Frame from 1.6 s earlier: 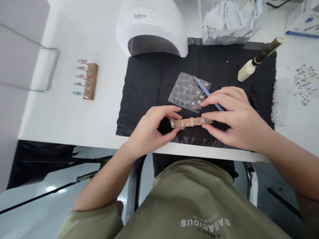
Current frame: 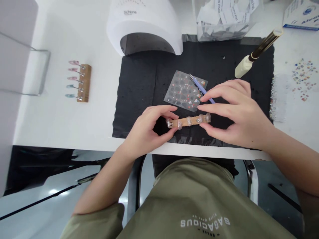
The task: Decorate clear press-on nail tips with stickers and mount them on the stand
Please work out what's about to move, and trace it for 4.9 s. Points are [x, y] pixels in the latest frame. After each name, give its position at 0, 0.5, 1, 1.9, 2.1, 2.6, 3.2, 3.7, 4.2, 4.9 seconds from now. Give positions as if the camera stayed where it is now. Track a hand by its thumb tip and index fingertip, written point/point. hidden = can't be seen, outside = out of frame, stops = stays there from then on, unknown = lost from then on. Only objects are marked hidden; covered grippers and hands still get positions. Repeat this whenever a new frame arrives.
wooden nail stand with clear tips: [189, 121] [189, 122] [189, 121] [189, 122] [189, 122] [189, 121] [190, 121] [188, 121] [169, 115] [176, 82]
purple tweezers: [203, 90] [203, 90] [203, 90] [203, 90] [203, 90] [203, 90] [203, 90] [203, 90] [204, 92] [209, 118]
clear nail tip on metal holder: [208, 118] hidden hidden hidden hidden hidden [206, 119] [205, 118] [190, 107] [198, 75]
left hand: [175, 126]/[177, 110] [175, 127]/[177, 110] [174, 125]/[177, 110] [174, 125]/[178, 112] [174, 125]/[178, 112] [175, 125]/[178, 112] [175, 126]/[178, 112] [174, 126]/[176, 111] [157, 123]/[148, 106] [161, 89]/[153, 63]
right hand: [203, 116]/[199, 116] [204, 114]/[205, 125] [202, 121]/[205, 130] [201, 121]/[205, 131] [201, 122]/[205, 131] [200, 121]/[201, 125] [199, 124]/[194, 116] [206, 111]/[199, 100] [209, 100]/[201, 97] [207, 110]/[200, 104]

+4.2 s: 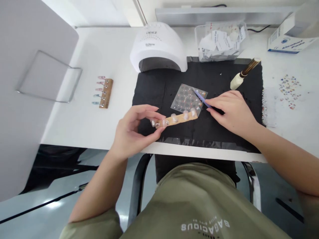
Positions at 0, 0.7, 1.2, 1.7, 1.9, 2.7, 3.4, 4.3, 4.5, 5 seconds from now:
wooden nail stand with clear tips: [175, 119] [182, 95] [184, 99] [189, 105] [186, 101] [163, 87] [159, 93] stops
purple tweezers: [204, 101] [209, 124] [236, 112] [238, 117] [242, 114] [219, 110] [221, 110] [222, 111] [222, 109] [226, 106]
clear nail tip on metal holder: [193, 112] [200, 90] [203, 93] [211, 102] [215, 101] [210, 109] [210, 109] [207, 110] [209, 111] [215, 109]
left hand: [165, 126]/[160, 112] [169, 98]/[165, 80] [170, 103]/[166, 85] [174, 111]/[173, 90] [171, 106]/[167, 85] [154, 93]/[143, 70] [151, 98]/[146, 81] [151, 98]/[148, 80] stops
right hand: [209, 108]/[202, 105] [207, 116]/[201, 111] [211, 102]/[205, 92] [209, 105]/[204, 108] [212, 104]/[206, 104] [214, 111]/[209, 113] [214, 113]/[212, 114] [212, 112]/[209, 115] [213, 111]/[212, 114] [214, 109]/[218, 112]

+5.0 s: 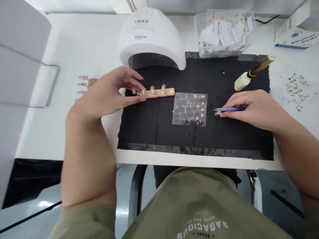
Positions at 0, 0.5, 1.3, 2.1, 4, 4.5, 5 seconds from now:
purple tweezers: [231, 110] [235, 106] [248, 91] [279, 93] [275, 91] [269, 93] [263, 97]
clear sticker sheet: [190, 109] [190, 109] [199, 112] [223, 116] [235, 76] [234, 78] [228, 81]
left hand: [145, 99]/[143, 81] [147, 103]/[141, 80] [195, 128]/[203, 100] [213, 114]/[229, 110] unknown
right hand: [218, 113]/[222, 115] [231, 111]/[228, 110] [242, 96]/[238, 98] [230, 105]/[226, 96] [229, 99]/[238, 98] [227, 103]/[233, 99] [225, 104]/[234, 99]

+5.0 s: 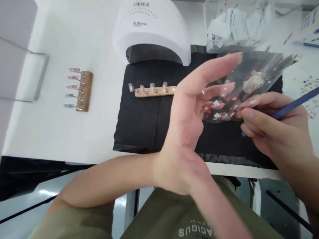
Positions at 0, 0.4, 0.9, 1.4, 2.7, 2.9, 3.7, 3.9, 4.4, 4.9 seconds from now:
purple tweezers: [289, 108] [302, 105] outside [303, 103] [294, 128] [295, 127] [289, 136] [290, 139] [301, 145] [301, 148]
clear sticker sheet: [244, 84] [235, 82] [239, 81] [223, 75] [214, 78] [213, 80] [216, 75] [217, 77] [215, 77] [204, 77]
right hand: [238, 111]/[250, 106] [239, 109]/[238, 104] [274, 94]/[269, 98] [239, 110]/[246, 109] [235, 115]/[236, 112] [237, 113]/[236, 114] [240, 118]/[237, 115] [240, 117]/[240, 114] [242, 116]/[250, 110] [241, 117]/[243, 113]

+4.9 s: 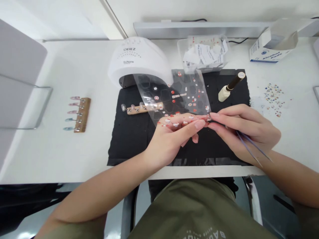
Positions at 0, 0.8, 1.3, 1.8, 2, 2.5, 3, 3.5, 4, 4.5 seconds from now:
purple tweezers: [247, 141] [240, 134] [239, 137] [238, 139] [240, 130] [217, 114] [216, 112] [216, 113] stops
clear sticker sheet: [173, 97] [180, 99] [181, 99] [183, 97] [176, 94] [168, 86] [162, 82] [164, 82] [164, 82] [165, 79]
left hand: [210, 120]/[208, 123] [213, 124]/[208, 126] [213, 124]/[204, 129] [208, 118]/[206, 120] [204, 112]/[202, 115] [198, 106]/[194, 110] [197, 108]/[194, 109] [197, 107]/[195, 108] [197, 106]/[195, 108] [198, 104]/[194, 110]
right hand: [210, 122]/[204, 120] [211, 120]/[203, 123] [212, 119]/[204, 123] [210, 120]/[204, 123] [208, 121]/[208, 116] [218, 118]/[206, 107] [222, 116]/[207, 102] [220, 116]/[205, 105] [223, 117]/[205, 106] [223, 118]/[207, 114]

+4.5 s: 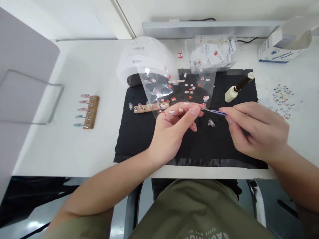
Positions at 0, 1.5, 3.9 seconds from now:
purple tweezers: [222, 114] [236, 107] [225, 110]
clear sticker sheet: [175, 78] [192, 102] [198, 103]
small nail sticker: [203, 106] [217, 98] [207, 104]
left hand: [207, 104]/[202, 110] [208, 111]/[203, 116] [159, 213]/outside
right hand: [230, 118]/[215, 114] [237, 111]/[227, 110] [234, 114]/[220, 116]

